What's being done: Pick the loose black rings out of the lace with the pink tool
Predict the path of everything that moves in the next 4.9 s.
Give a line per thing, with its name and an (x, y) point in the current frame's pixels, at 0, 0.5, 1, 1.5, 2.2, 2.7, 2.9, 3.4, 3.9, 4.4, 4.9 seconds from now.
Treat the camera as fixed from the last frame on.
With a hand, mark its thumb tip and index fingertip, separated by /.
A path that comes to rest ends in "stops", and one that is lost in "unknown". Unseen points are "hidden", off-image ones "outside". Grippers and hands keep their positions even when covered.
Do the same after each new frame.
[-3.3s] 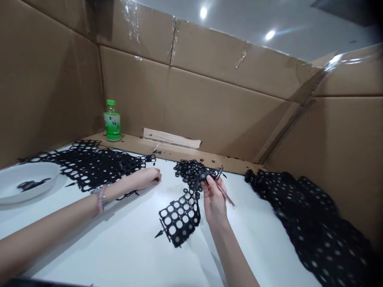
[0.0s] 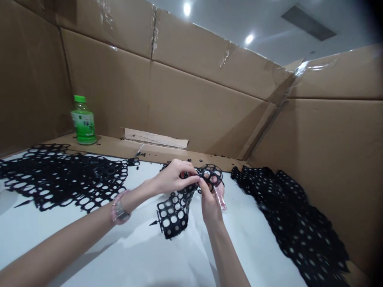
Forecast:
black lace sheet with large open holes: (183, 199) (183, 199) (182, 196) (186, 186) (198, 178) (202, 178) (204, 179) (203, 182) (202, 179) (205, 181) (206, 180)
left hand: (199, 178)/(193, 183) (184, 159)/(183, 166) (190, 169)/(186, 170) (193, 185)/(196, 177) (174, 161)/(174, 164) (200, 182)/(191, 186) (197, 177)/(195, 181) (197, 174)/(194, 182) (173, 180)/(171, 180) (198, 180)/(188, 188) (176, 173)/(171, 180)
right hand: (201, 180)/(208, 179) (203, 182)/(211, 181) (203, 182)/(213, 179) (202, 179)/(210, 179) (207, 185)/(211, 183) (203, 180)/(209, 178) (201, 179)/(208, 178) (200, 178)/(210, 176) (204, 180)/(210, 177) (199, 180)/(204, 177) unknown

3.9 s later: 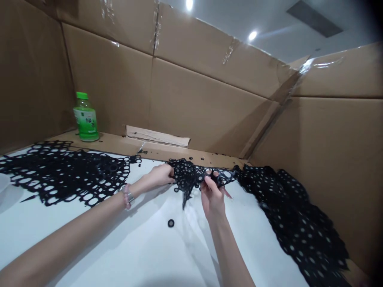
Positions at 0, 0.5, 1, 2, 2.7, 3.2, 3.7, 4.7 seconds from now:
pink craft knife: (226, 192) (220, 197) (221, 198) (224, 200) (224, 195) (224, 191) (219, 194) (231, 194)
black lace sheet with large open holes: (205, 177) (208, 178) (209, 178) (210, 177) (210, 180) (209, 178) (212, 180) (201, 172)
left hand: (175, 178)/(173, 178) (201, 177)/(191, 185) (178, 171)/(173, 178) (201, 181)/(196, 176) (189, 159)/(187, 169) (175, 175)/(176, 176) (201, 176)/(198, 181) (182, 157)/(186, 165)

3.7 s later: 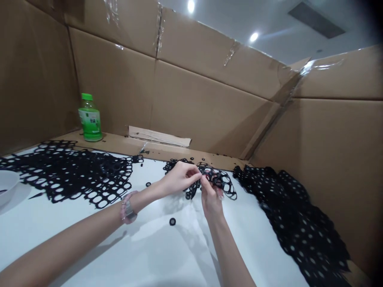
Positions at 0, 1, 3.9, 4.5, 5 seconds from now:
pink craft knife: (220, 193) (231, 194) (226, 194) (222, 192) hidden
black lace sheet with large open holes: (213, 179) (202, 171) (212, 169) (207, 171) hidden
left hand: (203, 175)/(199, 180) (184, 156)/(188, 164) (202, 176)/(202, 171) (199, 168)/(195, 175) (180, 172)/(177, 175)
right hand: (203, 177)/(208, 176) (215, 181)/(220, 179) (207, 176)/(211, 173) (203, 178)/(208, 175) unknown

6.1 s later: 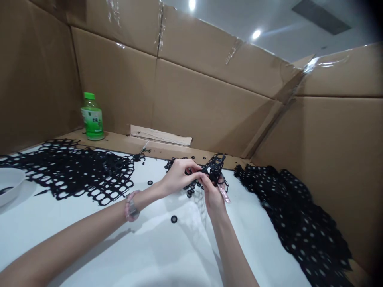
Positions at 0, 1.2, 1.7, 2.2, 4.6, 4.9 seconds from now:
pink craft knife: (223, 193) (223, 190) (219, 196) (218, 199) hidden (317, 246)
black lace sheet with large open holes: (214, 170) (209, 169) (209, 172) (210, 172) (101, 176) (105, 171)
left hand: (204, 174)/(203, 173) (184, 171)/(184, 174) (199, 173)/(194, 177) (201, 178)/(199, 183) (112, 159)/(116, 157) (129, 184)/(132, 178)

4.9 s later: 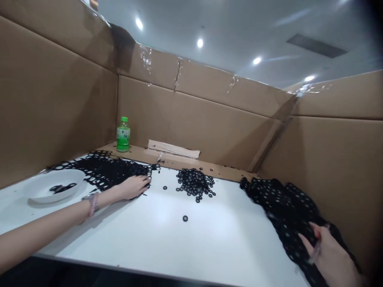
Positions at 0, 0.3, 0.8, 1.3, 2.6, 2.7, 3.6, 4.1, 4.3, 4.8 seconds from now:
pink craft knife: (315, 251) (331, 210) (352, 156) (379, 120) (201, 203) (200, 201) (177, 201) (177, 206) (175, 207) (184, 207)
black lace sheet filled with rings: hidden (318, 231) (320, 190) (296, 170) (192, 237) (192, 241) (181, 238) (181, 239) stops
small black ring: (185, 218) (185, 218) (190, 205) (199, 201) stops
left hand: (150, 187)/(151, 182) (156, 185)/(160, 176) (186, 235)/(200, 217) (195, 195)/(197, 199) unknown
right hand: (300, 234)/(307, 230) (328, 221)/(336, 225) (350, 157)/(357, 156) (333, 121)/(348, 123) (195, 216)/(205, 213) (194, 216)/(203, 212) (164, 194)/(167, 201) (159, 201)/(164, 206) (158, 202)/(162, 208) (168, 199)/(174, 205)

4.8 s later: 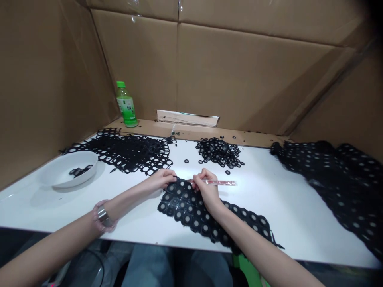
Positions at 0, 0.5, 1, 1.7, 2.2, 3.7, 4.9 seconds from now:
pink craft knife: (215, 183) (216, 184) (206, 188) (224, 187) (223, 186) (230, 190) (238, 188)
left hand: (180, 179)/(175, 182) (183, 183)/(179, 189) (184, 182)/(181, 187) (193, 187)/(186, 191) (192, 185)/(183, 193) (199, 191)/(192, 194) (200, 190)/(195, 195)
right hand: (194, 175)/(202, 181) (192, 177)/(199, 185) (187, 182)/(195, 190) (202, 181)/(209, 187) (199, 182)/(207, 189) (206, 187)/(213, 193) (214, 181)/(222, 189)

